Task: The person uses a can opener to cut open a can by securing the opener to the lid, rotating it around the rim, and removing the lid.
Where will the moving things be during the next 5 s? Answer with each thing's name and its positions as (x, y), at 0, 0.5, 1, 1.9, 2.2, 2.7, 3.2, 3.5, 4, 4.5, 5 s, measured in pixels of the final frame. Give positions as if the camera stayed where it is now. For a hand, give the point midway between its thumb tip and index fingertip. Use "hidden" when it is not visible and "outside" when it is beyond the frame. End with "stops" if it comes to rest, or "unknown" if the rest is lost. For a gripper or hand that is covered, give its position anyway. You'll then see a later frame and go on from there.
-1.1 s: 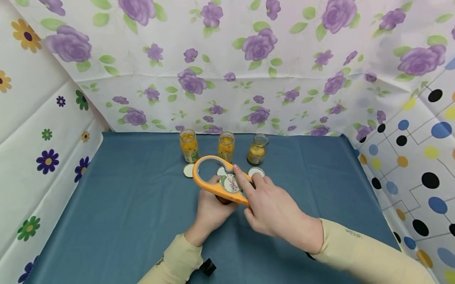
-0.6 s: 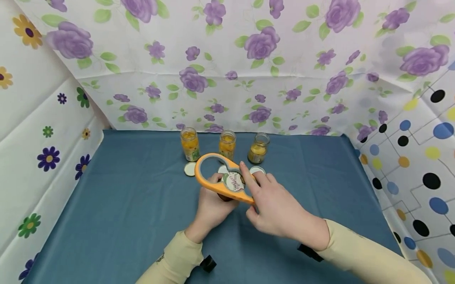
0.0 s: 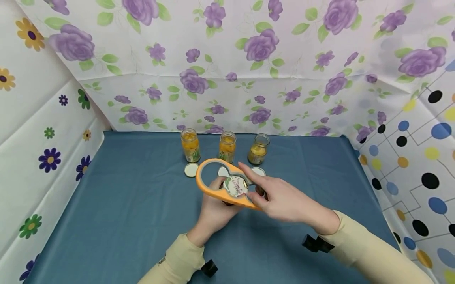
orange and gray jar opener: (230, 184) (228, 181) (227, 181) (244, 184) (270, 174) (315, 174) (336, 178) (335, 176) (337, 178) (334, 181) (323, 179)
glass jar of brown puree: (230, 200) (228, 199) (227, 198) (238, 203) (241, 196) (258, 179) (290, 164) (295, 155) (290, 150) stops
white jar lid with colorful print: (236, 185) (236, 183) (235, 182) (250, 185) (275, 176) (317, 176) (338, 180) (337, 179) (339, 181) (335, 183) (325, 182)
left hand: (239, 187) (238, 187) (237, 187) (245, 198) (247, 196) (263, 179) (287, 165) (292, 157) (288, 151) (284, 150) (285, 160)
right hand: (239, 177) (237, 176) (240, 183) (254, 183) (276, 179) (313, 181) (332, 183) (332, 183) (334, 185) (331, 186) (320, 184)

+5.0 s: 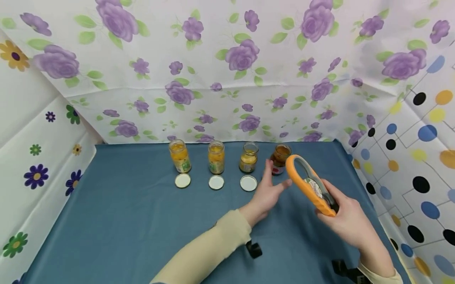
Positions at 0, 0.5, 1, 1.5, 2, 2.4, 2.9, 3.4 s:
orange and gray jar opener: (312, 185) (273, 197) (266, 203) (270, 206) (270, 204) (271, 210) (286, 196) hidden
white jar lid with colorful print: (314, 188) (277, 198) (270, 204) (275, 207) (274, 207) (275, 212) (270, 218) hidden
left hand: (274, 166) (264, 188) (263, 192) (269, 197) (269, 196) (273, 199) (271, 204) unknown
right hand: (309, 191) (279, 199) (271, 201) (276, 205) (273, 203) (273, 205) (291, 194) unknown

